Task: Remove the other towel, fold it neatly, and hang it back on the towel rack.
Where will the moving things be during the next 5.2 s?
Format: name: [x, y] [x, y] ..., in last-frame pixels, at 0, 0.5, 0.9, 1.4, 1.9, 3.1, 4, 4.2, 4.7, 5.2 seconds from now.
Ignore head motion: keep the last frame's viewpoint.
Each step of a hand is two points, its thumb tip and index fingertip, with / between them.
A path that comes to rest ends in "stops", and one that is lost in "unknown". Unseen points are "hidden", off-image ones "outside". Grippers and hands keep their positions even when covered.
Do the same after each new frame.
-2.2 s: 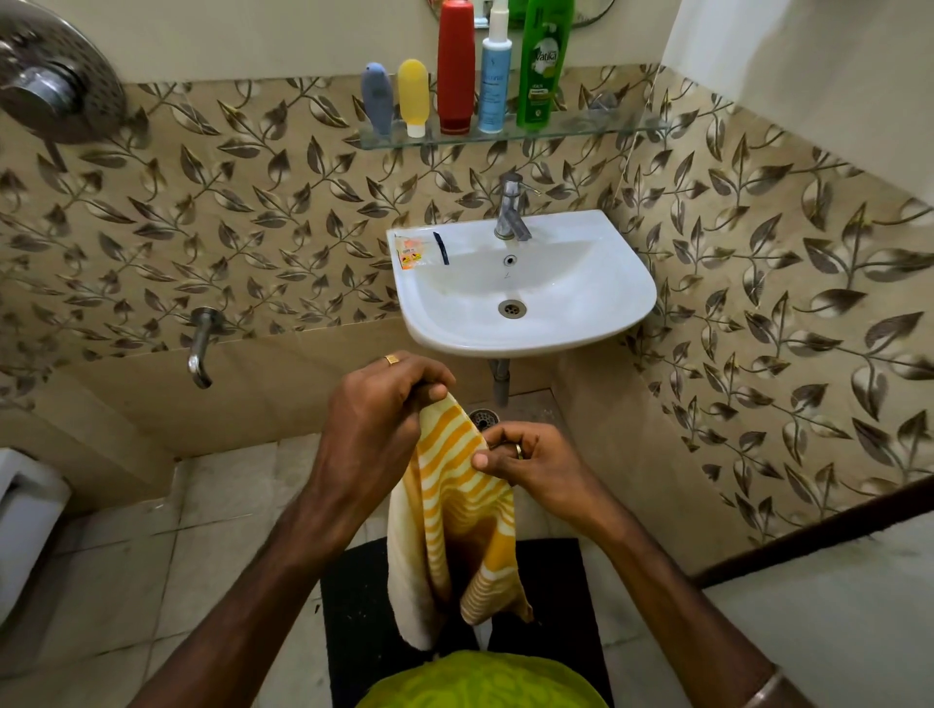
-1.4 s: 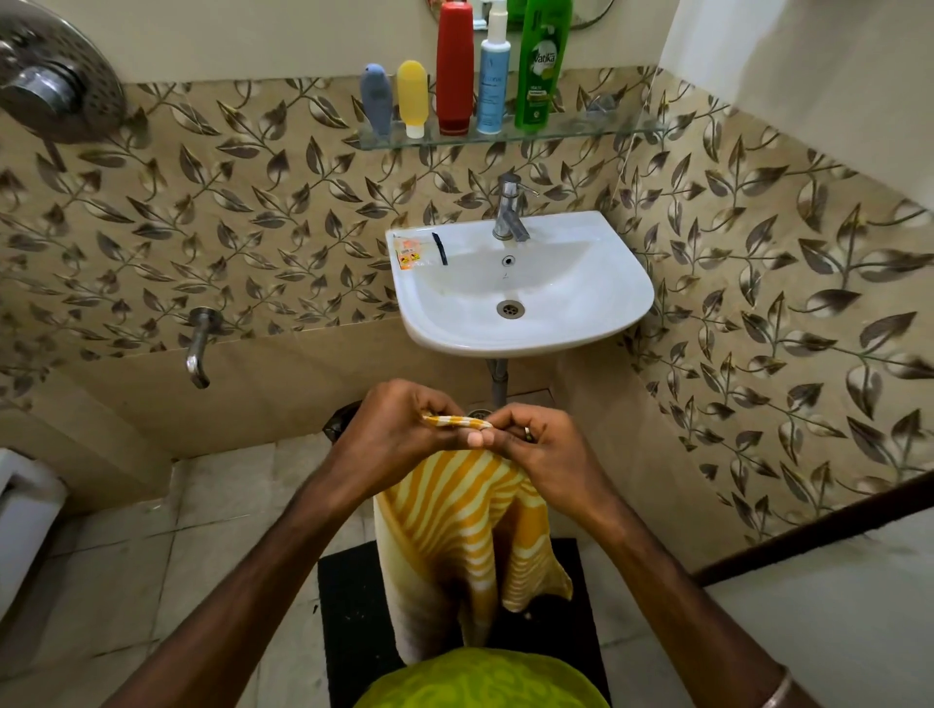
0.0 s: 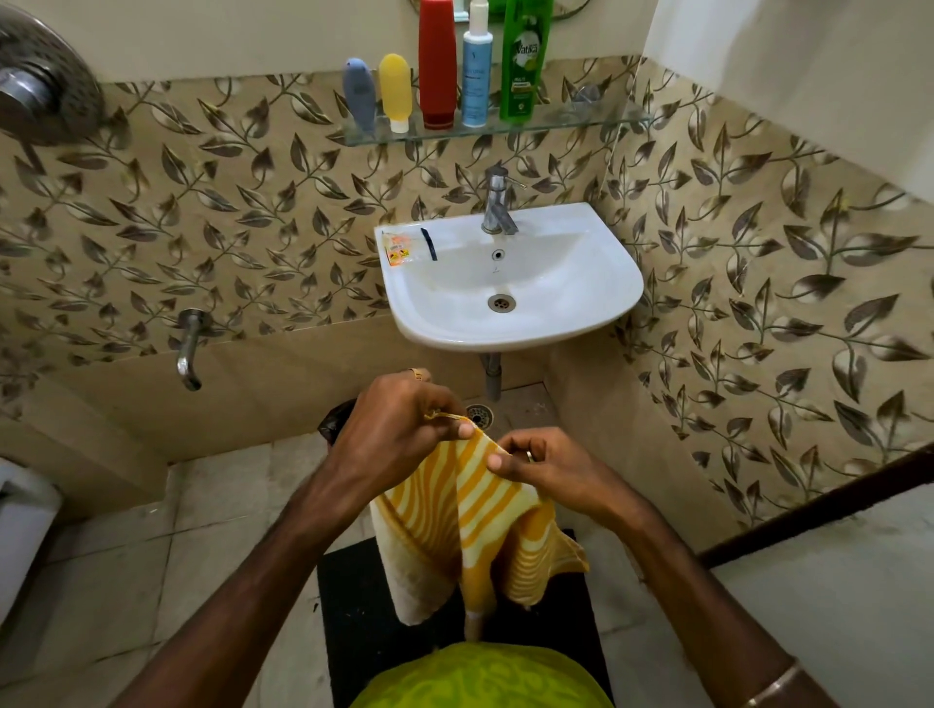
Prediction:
left hand: [472, 426]/[468, 414] [438, 401]/[433, 395] [472, 432]/[498, 405] [444, 410]/[470, 406] [426, 416]/[462, 359] [425, 403]/[449, 388] [445, 415]/[480, 406] [427, 415]/[467, 401] [479, 436]/[507, 418] [456, 419]/[475, 415]
right hand: [487, 454]/[484, 462] [499, 445]/[496, 447] [485, 435]/[484, 439] [508, 459]/[506, 458] [488, 452]/[500, 448] [515, 454]/[519, 449] [522, 461]/[519, 452] [514, 448]/[519, 447] [493, 449]/[497, 444] [522, 457]/[519, 450]

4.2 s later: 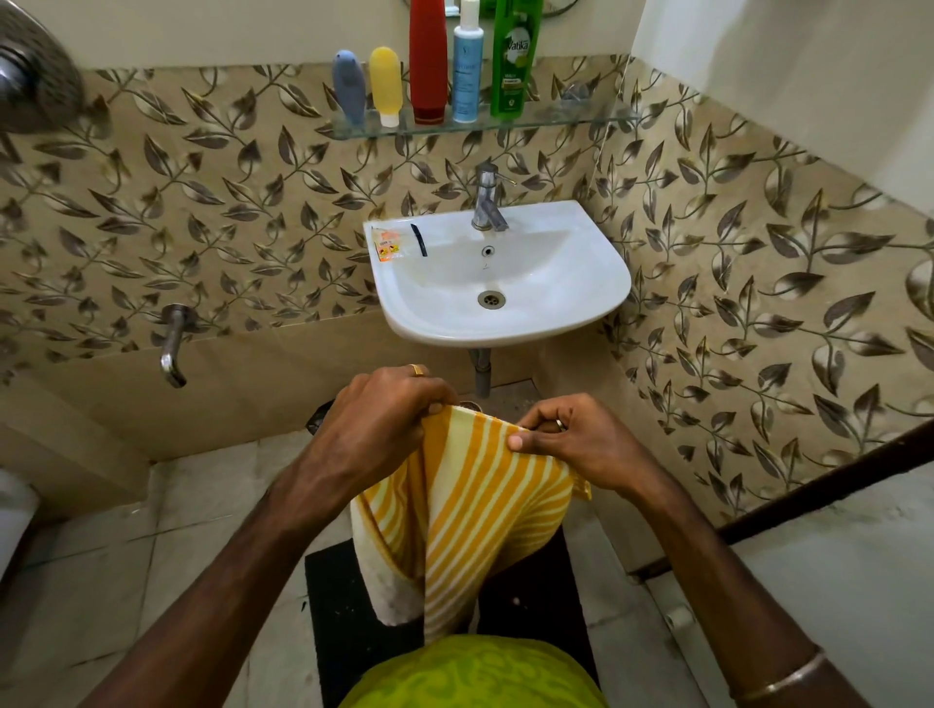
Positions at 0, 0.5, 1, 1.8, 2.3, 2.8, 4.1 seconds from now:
yellow and white striped towel: [460, 508] [464, 522] [468, 515] [481, 524] [476, 514] [474, 534] [441, 496]
left hand: [420, 409]/[461, 394] [473, 430]/[501, 412] [450, 413]/[469, 409] [481, 434]/[495, 433] [453, 416]/[478, 410] [482, 440]/[532, 399] [422, 404]/[454, 400]
right hand: [508, 441]/[512, 441] [487, 442]/[491, 437] [515, 450]/[512, 443] [510, 457]/[511, 448] [531, 447]/[532, 444] [506, 443]/[510, 443] [576, 409]/[572, 408]

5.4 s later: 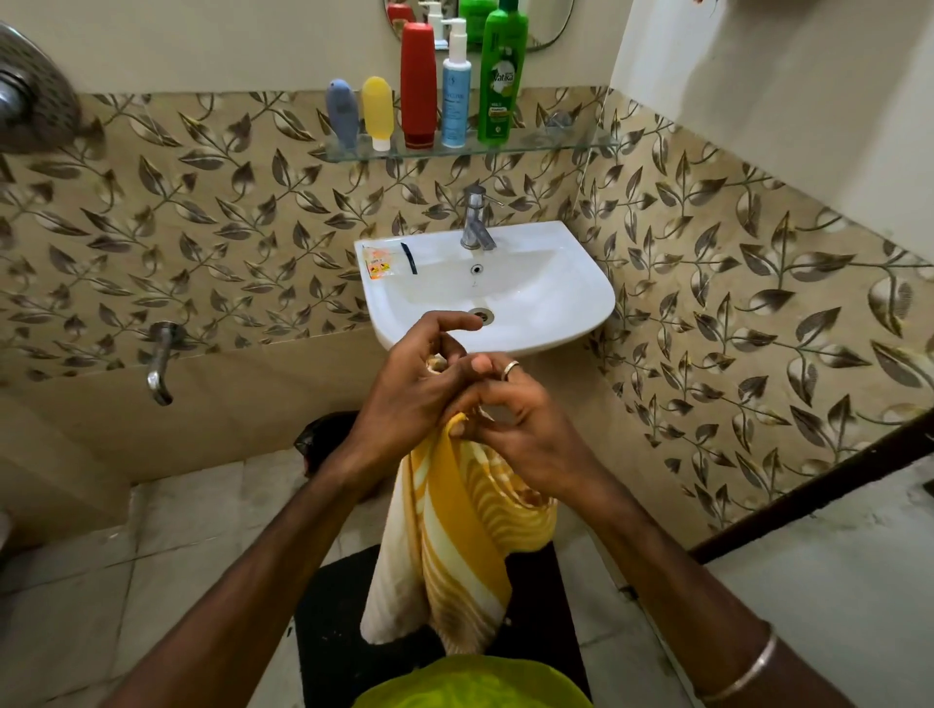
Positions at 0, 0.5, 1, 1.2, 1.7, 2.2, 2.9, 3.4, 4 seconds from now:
yellow and white striped towel: [452, 526] [472, 501] [461, 489] [453, 492] [445, 516] [432, 498] [432, 461] [445, 432] [460, 436]
left hand: [485, 355]/[479, 323] [447, 385]/[447, 363] [475, 384]/[475, 361] [474, 387]/[476, 363] [464, 395]/[465, 376] [447, 379]/[455, 364] [384, 316]/[393, 297] [355, 318]/[366, 299] [336, 322]/[349, 295]
right hand: [448, 427]/[445, 415] [491, 408]/[483, 396] [475, 398]/[497, 369] [469, 394]/[500, 368] [452, 399]/[484, 381] [457, 425]/[465, 425] [498, 516]/[515, 502] [582, 396]/[600, 359] [592, 358]/[599, 349]

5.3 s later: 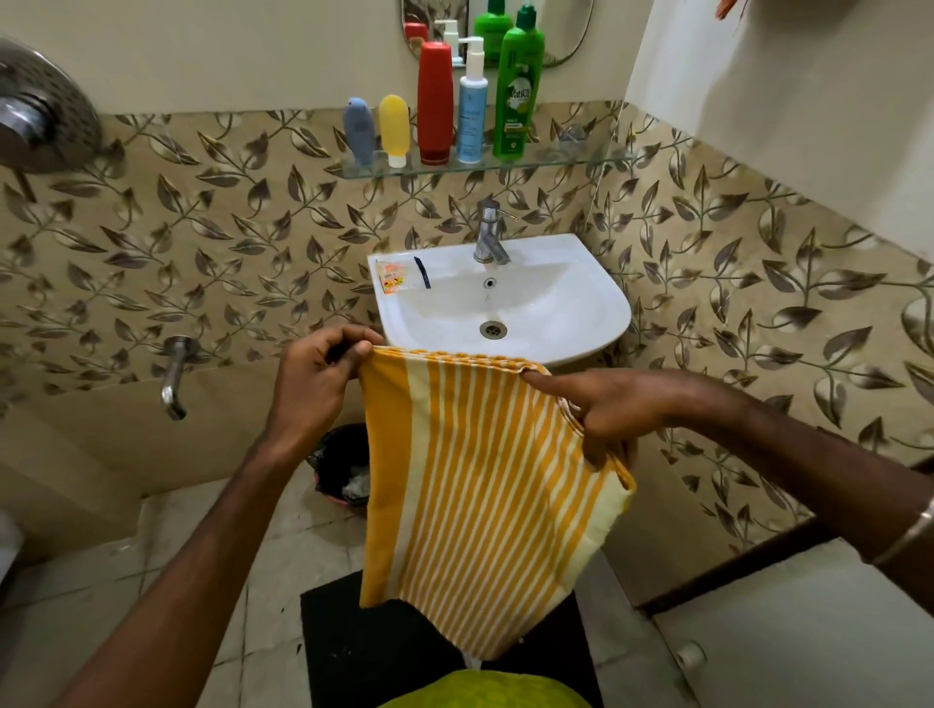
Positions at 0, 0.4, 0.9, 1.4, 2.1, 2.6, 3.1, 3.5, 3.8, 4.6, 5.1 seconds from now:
yellow and white striped towel: [479, 489] [479, 446] [493, 438] [493, 429] [468, 455] [496, 431] [513, 435] [502, 446] [467, 434] [528, 451] [487, 439]
left hand: [361, 345]/[379, 335] [379, 350]/[394, 341] [473, 372]/[481, 352] [487, 352]/[483, 302] [413, 329]/[408, 275] [427, 328]/[412, 276] [486, 433]/[474, 362] [492, 360]/[486, 322] [464, 327]/[450, 300] [526, 405]/[515, 357] [457, 410]/[463, 335]
right hand: [591, 461]/[516, 368] [550, 425]/[522, 341] [506, 360]/[517, 319] [531, 327]/[530, 307] [527, 356]/[514, 341] [545, 343]/[525, 325] [586, 309]/[563, 287] [636, 293]/[549, 319] [554, 398]/[525, 374] [659, 279]/[613, 304] [571, 371]/[547, 355]

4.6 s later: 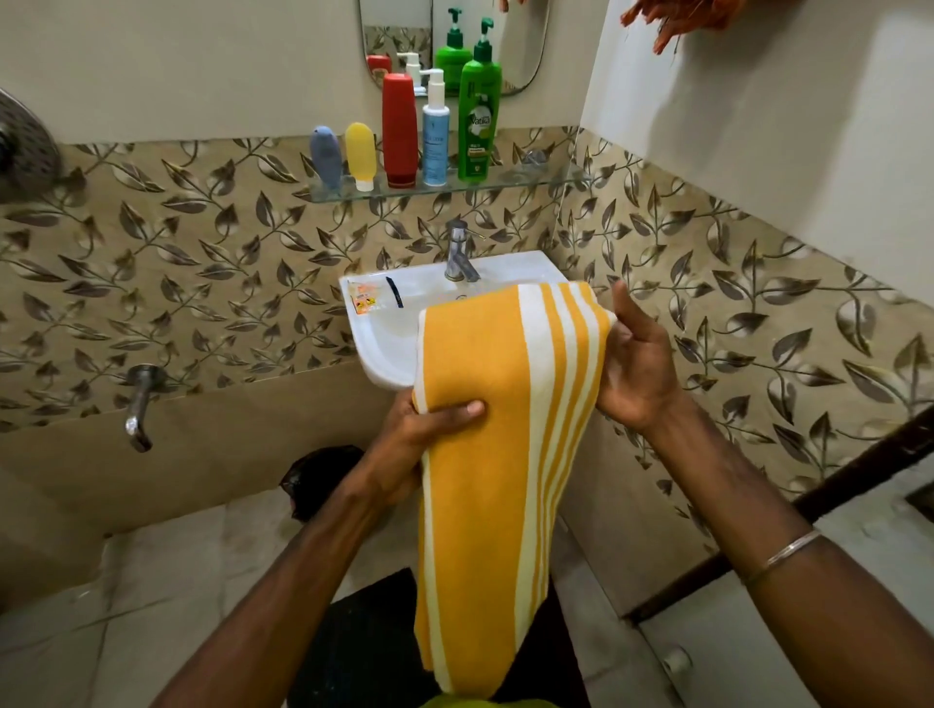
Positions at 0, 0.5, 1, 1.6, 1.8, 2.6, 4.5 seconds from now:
yellow and white striped towel: [496, 460] [457, 451] [465, 423] [531, 356] [577, 312] outside outside
left hand: [489, 415]/[481, 370] [425, 423]/[431, 351] [439, 375]/[426, 336] [507, 284]/[490, 274] [549, 225]/[504, 232] outside outside
right hand: [611, 291]/[569, 315] [533, 381]/[512, 367] [534, 357]/[529, 334] [604, 304]/[620, 268] [655, 242]/[680, 209] outside outside

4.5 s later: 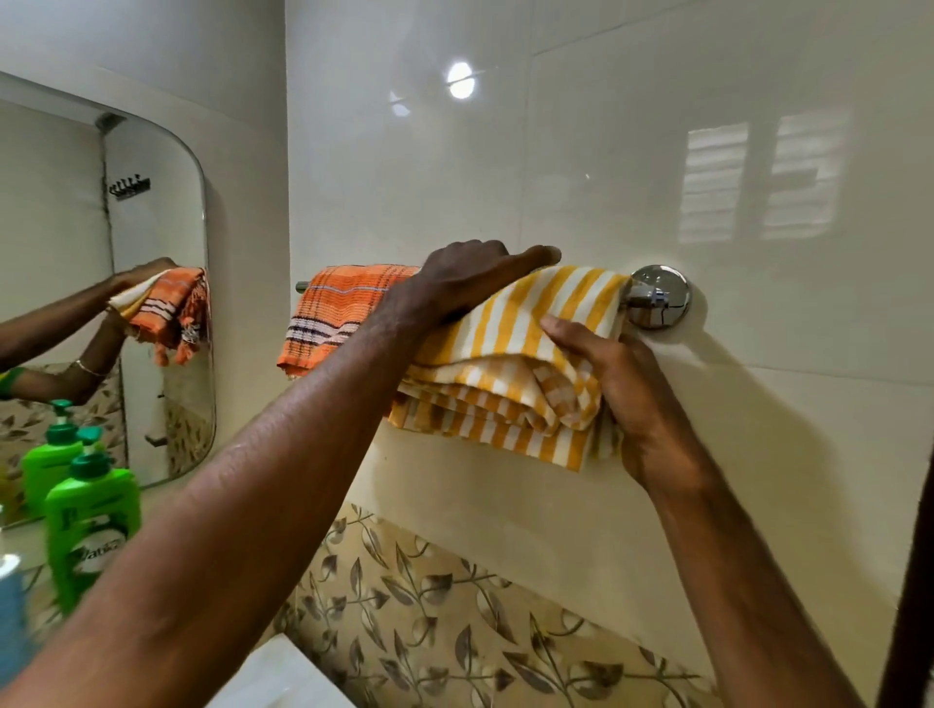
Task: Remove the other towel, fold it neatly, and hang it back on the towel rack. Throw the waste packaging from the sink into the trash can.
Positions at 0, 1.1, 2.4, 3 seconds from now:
left hand: [554, 246]/[508, 290] [418, 379]/[391, 332] outside outside
right hand: [545, 317]/[550, 315] [507, 509]/[442, 510] outside outside

